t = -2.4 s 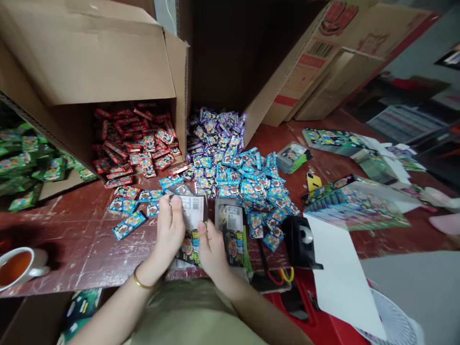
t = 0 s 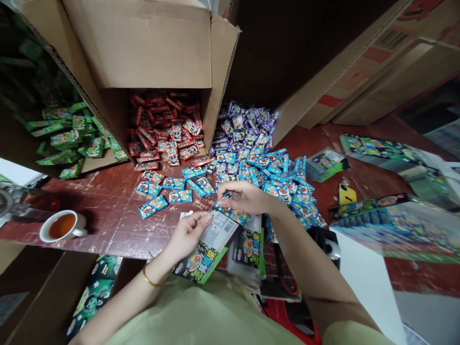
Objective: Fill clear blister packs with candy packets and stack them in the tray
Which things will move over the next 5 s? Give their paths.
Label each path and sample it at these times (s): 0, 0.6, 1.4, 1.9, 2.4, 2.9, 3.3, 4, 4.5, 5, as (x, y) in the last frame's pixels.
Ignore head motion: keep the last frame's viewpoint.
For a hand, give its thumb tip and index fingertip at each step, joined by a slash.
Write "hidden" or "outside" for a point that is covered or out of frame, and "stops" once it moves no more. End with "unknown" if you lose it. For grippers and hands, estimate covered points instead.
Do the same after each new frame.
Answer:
clear pack with green-black printed card: (208, 246) (193, 247) (190, 245) (194, 249) (191, 249) (166, 242) (158, 241) (166, 243) (171, 246) (155, 252)
purple candy packet: hidden hidden (225, 182) (204, 201) (191, 207) hidden hidden hidden hidden hidden
red candy packet: hidden hidden hidden hidden (161, 150) (161, 151) (137, 183) (151, 188) (157, 197) (132, 207)
left hand: (213, 217)/(216, 223) (192, 215)/(195, 220) (198, 217)/(188, 203) (202, 226)/(187, 210) (195, 208)/(188, 203) (161, 209)/(152, 207) (158, 210)/(149, 205) (168, 213)/(155, 206) (179, 218)/(165, 207) (164, 217)/(153, 207)
right hand: (221, 202)/(221, 204) (208, 215)/(210, 214) (227, 177)/(233, 176) (210, 200)/(207, 194) (202, 211)/(202, 212) (169, 155)/(164, 154) (154, 179)/(159, 174) (176, 188)/(165, 178) (181, 201)/(170, 194) (163, 210)/(172, 210)

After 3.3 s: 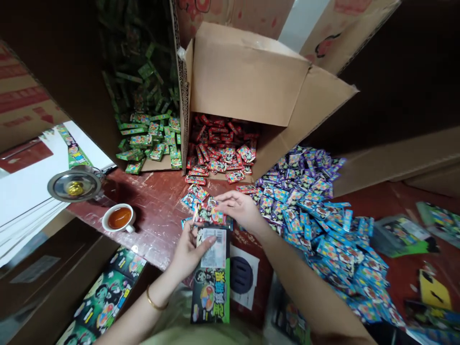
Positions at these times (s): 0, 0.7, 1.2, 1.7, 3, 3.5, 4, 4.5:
clear pack with green-black printed card: (211, 274) (221, 281) (227, 288) (210, 289) (184, 261) (234, 299) (254, 320) (254, 312)
red candy packet: (214, 211) (237, 225) (246, 240) (211, 238) hidden hidden hidden hidden
green candy packet: hidden hidden hidden hidden (164, 150) (252, 231) (268, 265) (260, 264)
left hand: (214, 237)/(203, 226) (226, 246)/(210, 230) (238, 257)/(222, 237) (223, 250)/(210, 232) (184, 231)/(169, 226) (241, 261)/(223, 239) (262, 281)/(247, 247) (260, 277)/(243, 244)
right hand: (219, 204)/(221, 198) (242, 222)/(231, 207) (247, 241)/(233, 226) (223, 241)/(228, 242) (172, 162)/(168, 158) (252, 215)/(252, 212) (273, 275)/(267, 259) (269, 277)/(263, 260)

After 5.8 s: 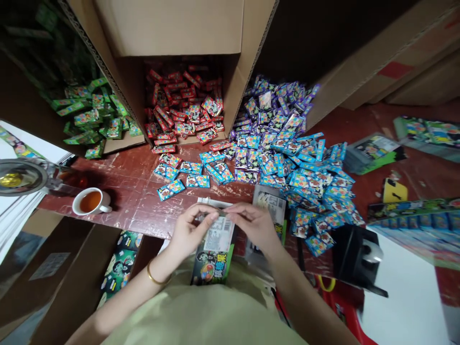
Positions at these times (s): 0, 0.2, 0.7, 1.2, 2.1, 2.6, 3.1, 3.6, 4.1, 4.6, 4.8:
clear pack with green-black printed card: (215, 247) (208, 244) (199, 240) (197, 239) (209, 244) (224, 210) (221, 242) (213, 242) stops
left hand: (217, 215)/(216, 213) (206, 214)/(202, 210) (194, 206)/(190, 206) (192, 205)/(189, 205) (218, 217)/(204, 205) (183, 225)/(205, 199) (223, 231)/(211, 206) (214, 211)/(213, 210) (212, 208)/(199, 196) (211, 208)/(203, 188) (216, 214)/(215, 210)
right hand: (226, 215)/(226, 214) (221, 211)/(216, 208) (211, 200)/(211, 201) (207, 198)/(201, 183) (212, 208)/(206, 192) (245, 186)/(248, 169) (234, 201)/(237, 187) (229, 218)/(244, 204) (232, 214)/(253, 202) (228, 212)/(242, 198) (228, 212)/(243, 193)

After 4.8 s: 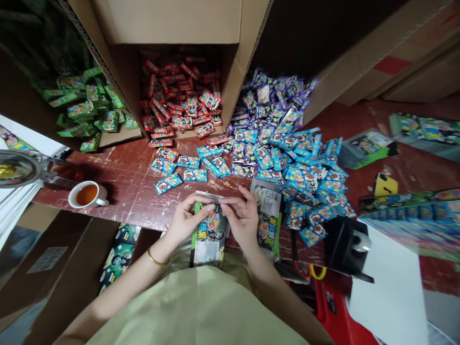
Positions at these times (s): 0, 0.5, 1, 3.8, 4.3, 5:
clear pack with green-black printed card: (209, 235) (213, 236) (214, 236) outside stops
clear pack with green-black printed card: (266, 217) (266, 217) (266, 217) (266, 217) (266, 217) (260, 235)
left hand: (213, 206)/(212, 203) (215, 204)/(216, 205) (222, 207)/(219, 206) (229, 200)/(222, 190) (263, 258)/(279, 237) (270, 214)/(270, 217)
right hand: (224, 204)/(239, 186) (229, 201)/(234, 189) (231, 205)/(237, 192) outside (263, 196)/(264, 186) (289, 207)/(293, 201)

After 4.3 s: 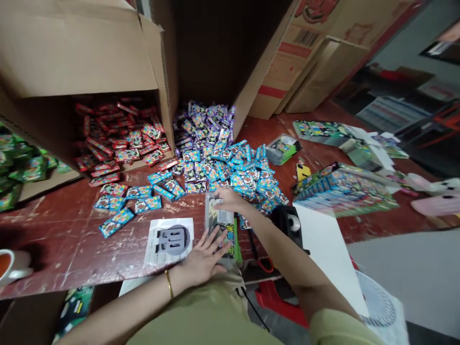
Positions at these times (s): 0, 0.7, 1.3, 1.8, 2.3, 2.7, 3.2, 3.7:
clear pack with green-black printed card: (222, 231) (202, 247) (178, 242) (180, 236) (181, 230) (164, 249) (162, 247) (165, 252)
blue candy packet: hidden hidden hidden hidden hidden (208, 170) (206, 167) (173, 187)
left hand: (225, 268)/(233, 242) (206, 225)/(210, 227) (179, 221)/(179, 234) (182, 202)/(181, 208) (167, 198)/(173, 206) (153, 215)/(164, 217) (149, 214)/(161, 216) (157, 218)/(168, 217)
right hand: (215, 206)/(214, 198) (208, 215)/(213, 208) (193, 215)/(199, 197) (190, 223)/(199, 226) (187, 217)/(180, 220) (205, 175)/(209, 164) (200, 170)/(204, 161) (171, 186)/(176, 171)

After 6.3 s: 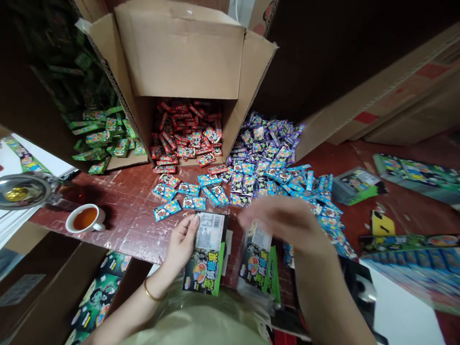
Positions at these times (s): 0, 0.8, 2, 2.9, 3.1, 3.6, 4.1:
clear pack with green-black printed card: (205, 253) (205, 254) (201, 265) (190, 257) (193, 259) (202, 264) (195, 257)
purple candy packet: (240, 200) (256, 209) hidden hidden hidden hidden hidden
blue candy packet: (189, 189) (189, 189) (189, 189) (202, 192) (206, 187) (218, 219) (201, 218)
left hand: (199, 218)/(205, 219) (196, 220)/(202, 219) (193, 227)/(200, 226) (183, 225)/(190, 225) (190, 226)/(196, 225) (201, 231)/(207, 230) (199, 236)/(200, 229)
right hand: (239, 206)/(236, 200) (254, 206)/(254, 198) (202, 216)/(206, 220) (208, 195)/(202, 179) (209, 191)/(210, 172) (213, 222)/(208, 214) (193, 219)/(199, 208)

